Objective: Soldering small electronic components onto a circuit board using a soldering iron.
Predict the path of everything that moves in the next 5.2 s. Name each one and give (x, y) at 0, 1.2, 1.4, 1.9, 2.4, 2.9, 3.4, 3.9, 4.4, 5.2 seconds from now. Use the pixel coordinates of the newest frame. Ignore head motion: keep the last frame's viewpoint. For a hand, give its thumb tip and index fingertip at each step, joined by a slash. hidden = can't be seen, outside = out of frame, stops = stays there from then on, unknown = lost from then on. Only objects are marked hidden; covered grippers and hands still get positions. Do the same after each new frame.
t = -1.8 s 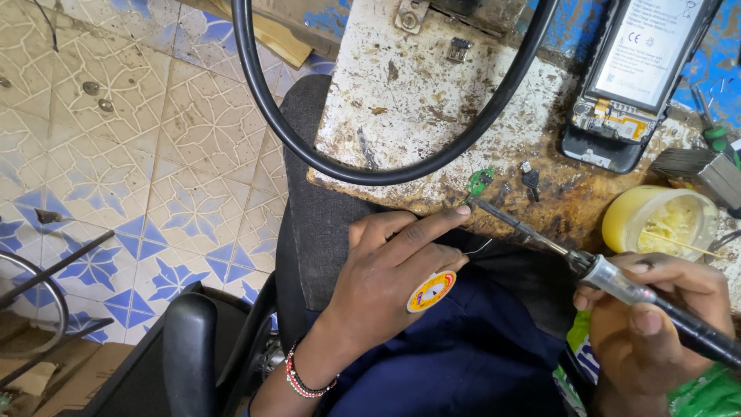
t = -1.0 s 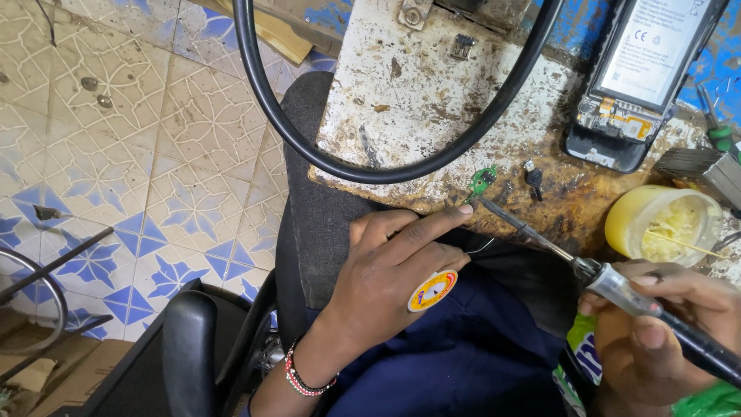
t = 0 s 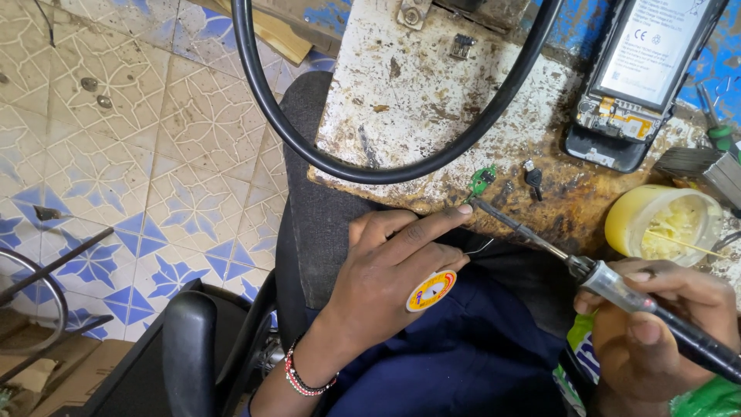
yellow-labelled solder wire spool: (431, 291) (431, 291) (430, 290) (431, 290) (431, 290) (430, 291) (431, 290) (431, 291) (391, 225) (457, 155)
soldering iron: (603, 280) (602, 282) (601, 282) (607, 283) (609, 283) (603, 281) (607, 281) (606, 280) (653, 315) (716, 376)
small green circuit board: (483, 180) (483, 180) (483, 180) (483, 180) (483, 180) (483, 180) (483, 180) (483, 180) (483, 180) (476, 194)
left hand: (454, 260)/(462, 260) (456, 260)/(462, 260) (457, 263)/(462, 261) (456, 261)/(463, 260) (457, 261)/(463, 261) (458, 262)/(462, 261) (459, 262)/(463, 261) (459, 264)/(463, 260) (461, 196)/(423, 180) (494, 215)/(490, 174)
right hand: (641, 314)/(641, 281) (638, 315)/(639, 281) (638, 319)/(639, 281) (644, 323)/(644, 285) (646, 321)/(643, 283) (639, 310)/(636, 280) (646, 317)/(640, 281) (645, 318)/(643, 280) (704, 360)/(694, 311) outside

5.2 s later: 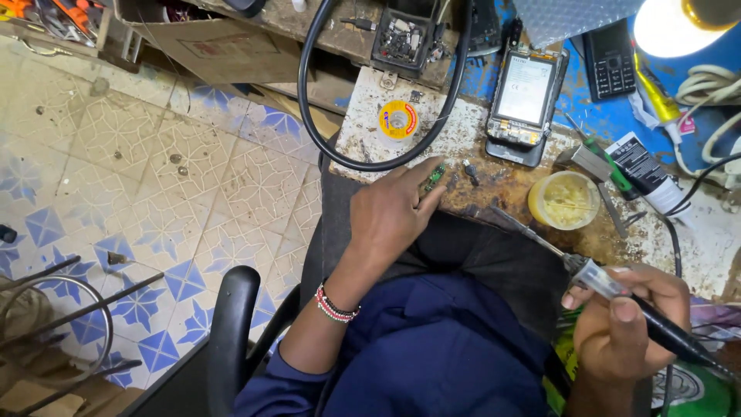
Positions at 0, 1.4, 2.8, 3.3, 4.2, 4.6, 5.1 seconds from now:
soldering iron: (595, 278) (581, 264) (681, 380) (640, 402) (639, 411) stops
small green circuit board: (433, 178) (510, 321) (464, 290) (462, 298) stops
left hand: (442, 187)/(436, 160) (496, 341)/(477, 323) (462, 324)/(435, 303) (457, 334)/(431, 313) stops
right hand: (621, 297)/(621, 274) (538, 315)/(575, 305) (702, 386)/(720, 386) (605, 403)/(634, 407) (599, 406)/(620, 416) (594, 401)/outside outside

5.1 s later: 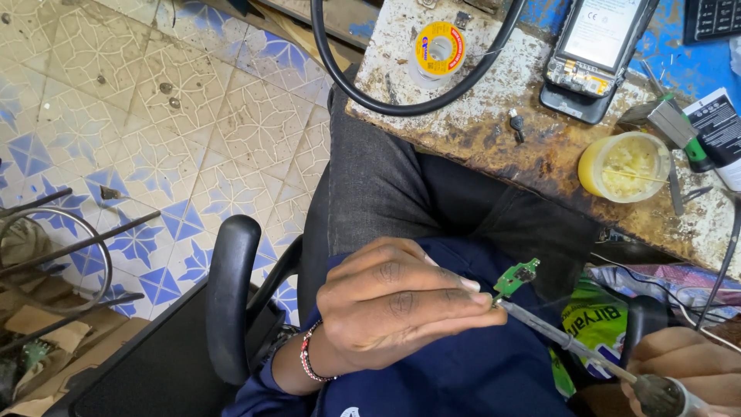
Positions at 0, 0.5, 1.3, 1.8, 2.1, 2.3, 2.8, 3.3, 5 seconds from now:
small green circuit board: (516, 278) (516, 278) (515, 278) (515, 278) (515, 278) (514, 277) (516, 277) (516, 278) (503, 137)
left hand: (504, 322)/(482, 295) (504, 323)/(482, 296) (503, 324)/(481, 299) (503, 323)/(482, 297) (502, 323)/(482, 299) (501, 324)/(481, 297) (503, 322)/(482, 296) (503, 325)/(483, 299) (493, 163)/(487, 146)

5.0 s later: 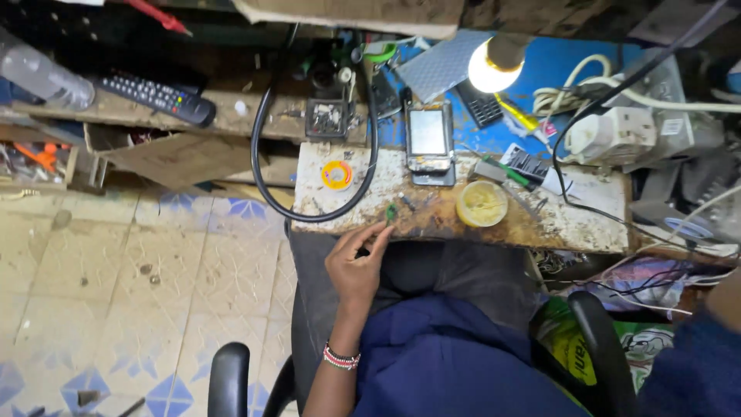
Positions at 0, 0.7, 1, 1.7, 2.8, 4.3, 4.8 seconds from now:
small black USB plug: (406, 203) (406, 203) (406, 203) (400, 239) (396, 243) stops
left hand: (388, 230)/(379, 221) (383, 221)/(375, 215) (380, 222)/(370, 214) (381, 243)/(380, 232) (385, 230)/(394, 235) stops

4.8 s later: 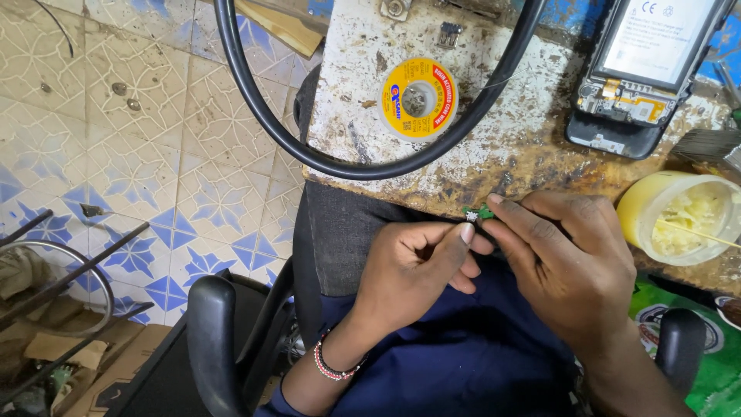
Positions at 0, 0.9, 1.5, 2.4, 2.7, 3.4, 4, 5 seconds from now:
small green circuit board: (483, 212) (483, 213) (484, 214) (497, 236) (515, 286) (517, 306) (515, 316) (521, 360)
small black USB plug: (471, 220) (473, 219) (473, 219) (486, 248) (498, 288) (496, 303) (494, 309) (505, 362)
left hand: (470, 228)/(488, 250) (472, 227)/(483, 255) (472, 227)/(474, 270) (476, 250)/(477, 271) (491, 296)/(513, 264) (497, 306)/(516, 298) (492, 315)/(488, 302) (504, 359)/(501, 347)
right hand: (488, 221)/(497, 200) (488, 223)/(498, 200) (489, 221)/(498, 200) (499, 245)/(513, 228) (519, 291)/(538, 278) (525, 317)/(538, 292) (529, 324)/(528, 301) (531, 370)/(542, 339)

